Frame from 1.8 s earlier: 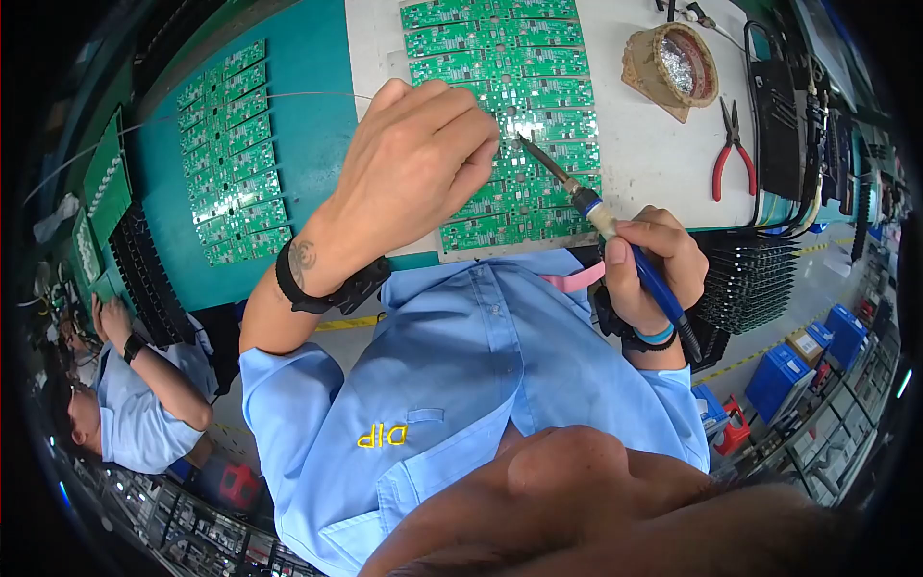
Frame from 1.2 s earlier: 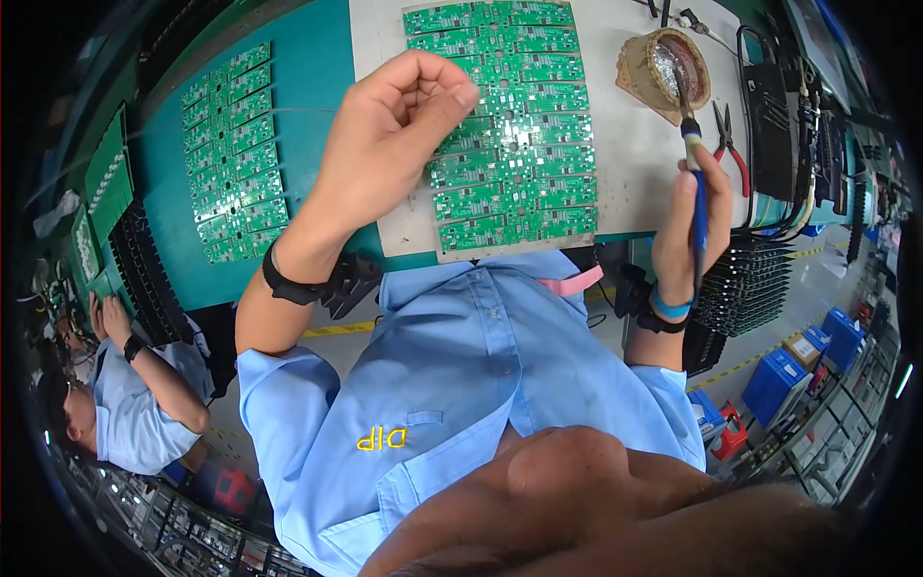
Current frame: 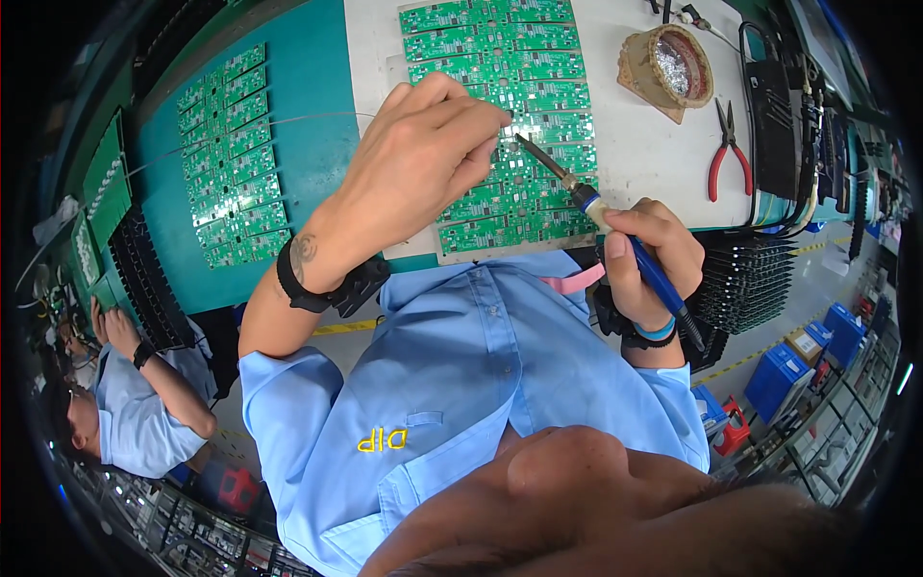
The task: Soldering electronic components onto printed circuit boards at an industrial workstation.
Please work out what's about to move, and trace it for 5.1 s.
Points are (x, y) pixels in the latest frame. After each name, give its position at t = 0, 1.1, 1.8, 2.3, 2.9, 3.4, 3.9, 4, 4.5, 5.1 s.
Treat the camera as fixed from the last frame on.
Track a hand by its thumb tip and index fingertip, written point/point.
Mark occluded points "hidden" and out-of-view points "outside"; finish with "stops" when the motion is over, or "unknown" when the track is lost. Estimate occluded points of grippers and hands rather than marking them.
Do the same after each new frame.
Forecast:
blue soldering iron: (603, 218) (694, 183) (621, 189) (636, 160) (647, 168) (615, 216) (685, 152) (677, 136) (688, 124) (681, 130)
thin solder wire: (288, 118) (282, 102) hidden hidden hidden (288, 127) outside outside (317, 18) (326, 1)
left hand: (483, 151)/(501, 129) (470, 131)/(468, 128) (470, 145)/(472, 139) (465, 133)/(457, 134) (474, 140)/(485, 128) (480, 144)/(501, 122) (527, 128)/(505, 119) (520, 117)/(497, 111) (529, 103)/(511, 93) (539, 115)/(516, 104)
right hand: (608, 229)/(613, 214) (682, 193)/(694, 173) (621, 210)/(627, 185) (629, 185)/(639, 163) (643, 194)/(652, 163) (630, 232)/(626, 211) (692, 170)/(691, 157) (688, 159)/(685, 152) (692, 139)/(692, 145) (685, 143)/(688, 146)

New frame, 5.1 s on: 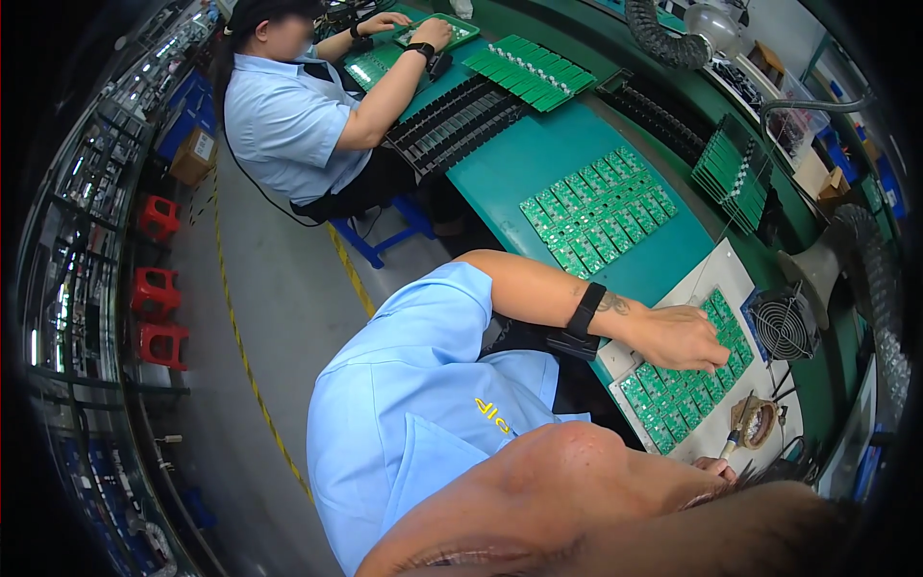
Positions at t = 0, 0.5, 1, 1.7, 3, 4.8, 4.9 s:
thin solder wire: (718, 241) (721, 222) (728, 230) (723, 241) hidden hidden hidden

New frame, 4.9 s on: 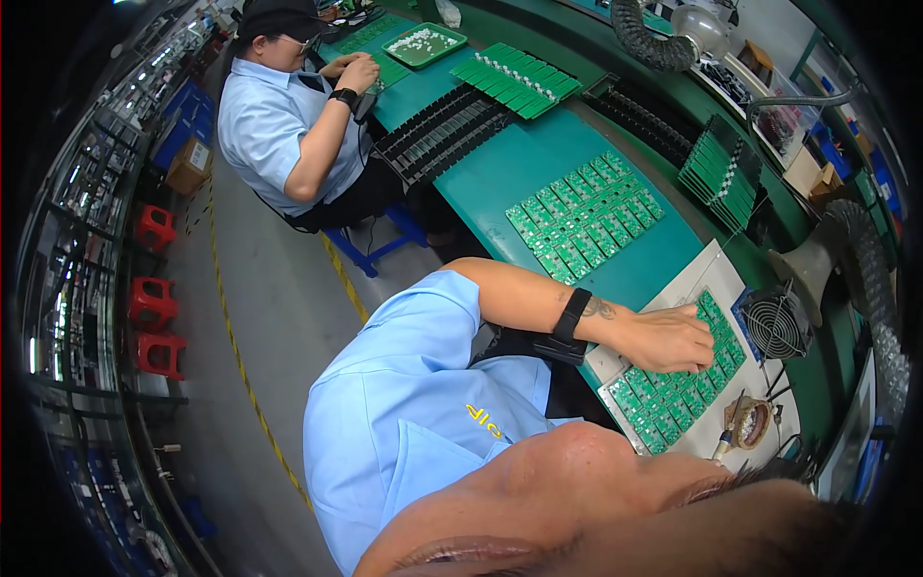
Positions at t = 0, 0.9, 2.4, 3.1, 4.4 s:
blue soldering iron: (720, 452) (714, 464) (675, 446) stops
right hand: (715, 466)/(715, 467) (707, 473)/(721, 463) (672, 454)/(682, 453) stops

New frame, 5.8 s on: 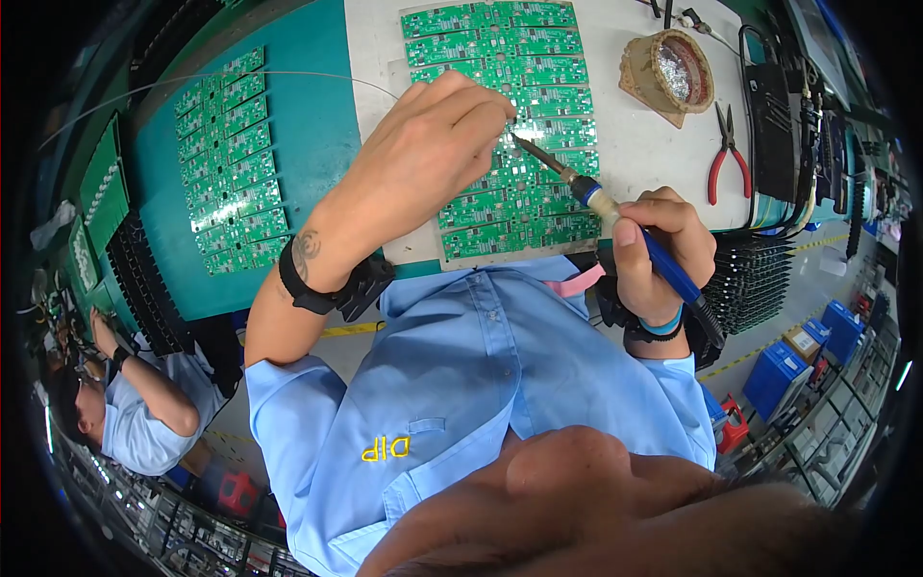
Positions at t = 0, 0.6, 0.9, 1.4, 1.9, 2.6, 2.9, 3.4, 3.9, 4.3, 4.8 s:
blue soldering iron: (606, 209) (717, 181) (631, 207) (606, 196) (602, 195) (597, 194) (600, 198) (608, 204) (704, 165) (631, 176) (610, 184)
thin solder wire: (281, 72) (289, 78) (275, 76) (287, 87) (286, 85) (291, 98) (292, 96) (292, 93) (276, 45) (244, 63) (269, 72)
left hand: (488, 137)/(486, 132) (476, 113)/(476, 103) (479, 114)/(476, 102) (481, 132)/(498, 108) (482, 127)/(480, 123) (486, 135)/(499, 115) (485, 137)/(498, 117) (486, 138)/(499, 118) (480, 118)/(480, 100) (466, 101)/(473, 88) (472, 105)/(480, 92)
right hand: (613, 216)/(627, 206) (701, 196)/(711, 169) (647, 224)/(650, 198) (619, 214)/(625, 197) unknown

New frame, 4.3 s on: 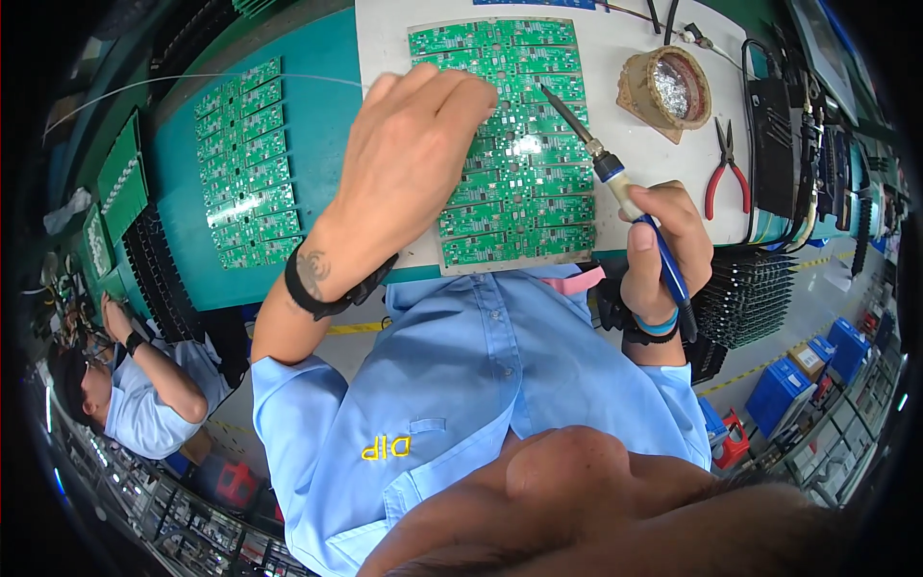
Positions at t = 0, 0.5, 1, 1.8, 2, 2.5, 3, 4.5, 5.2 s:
blue soldering iron: (625, 193) (605, 200) (595, 197) (590, 195) (589, 195) (591, 199) (623, 201) (599, 179) (592, 181)
thin solder wire: (267, 75) (290, 83) (298, 82) (304, 81) (304, 81) (303, 86) (298, 83) (308, 52) (311, 79)
left hand: (471, 118)/(478, 107) (478, 121)/(486, 109) (479, 127)/(496, 107) (484, 134)/(493, 115) (483, 136)/(495, 117) (485, 135)/(495, 118) (484, 117)/(488, 103) (481, 125)/(495, 101) (488, 119)/(487, 111)
right hand: (639, 227)/(639, 187) (612, 221)/(618, 199) (607, 217)/(609, 192) (600, 215)/(604, 191) (599, 215)/(603, 190) (602, 218)/(607, 194) (640, 224)/(638, 198) (615, 204)/(616, 177) (601, 205)/(605, 177)

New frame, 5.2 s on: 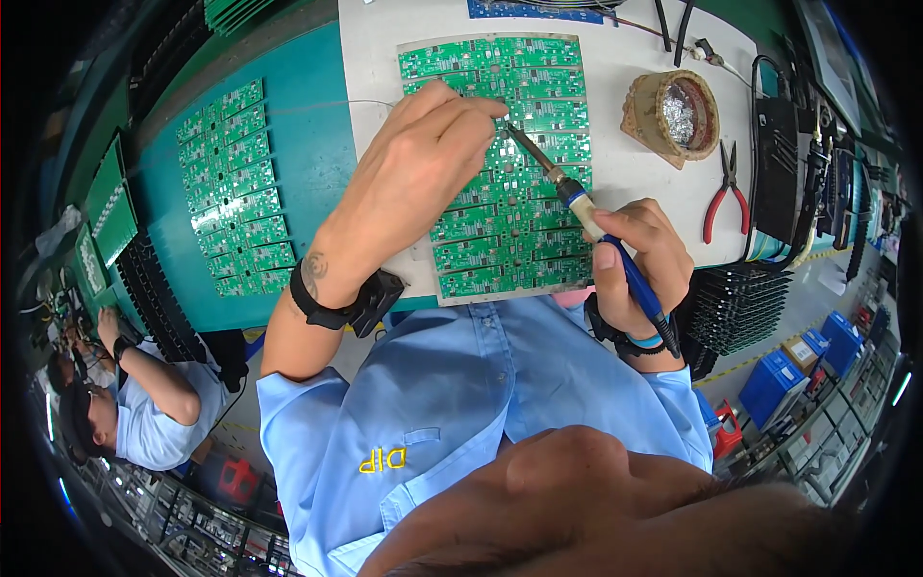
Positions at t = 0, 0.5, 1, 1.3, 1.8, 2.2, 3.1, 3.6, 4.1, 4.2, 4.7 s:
blue soldering iron: (587, 215) (588, 219) (590, 218) (601, 225) (693, 218) (636, 249) (621, 243) (608, 247) (597, 242) (599, 241) (642, 236)
thin solder wire: (288, 110) (289, 108) (285, 97) (284, 102) (259, 118) (240, 112) (199, 102) hidden hidden hidden hidden
green circuit board panel: (500, 163) (500, 163) (500, 163) (500, 163) (500, 163) (512, 159) (502, 169) (505, 174) (517, 177) (517, 179) (589, 249)
left hand: (479, 145)/(479, 138) (485, 142)/(485, 135) (481, 148)/(483, 135) (480, 148)/(485, 135) (454, 101)/(438, 90) (403, 69)/(393, 61) (395, 64)/(388, 54) (391, 66)/(393, 48) (379, 63)/(381, 44) (377, 63)/(376, 48) (420, 132)/(408, 125)
right hand: (596, 240)/(601, 212) (597, 245)/(604, 218) (600, 242)/(605, 214) (617, 250)/(617, 218) (663, 244)/(689, 215) (574, 284)/(622, 253) (564, 282)/(610, 251) (567, 280)/(602, 256) (572, 273)/(594, 259) (571, 277)/(592, 260) (573, 292)/(631, 261)

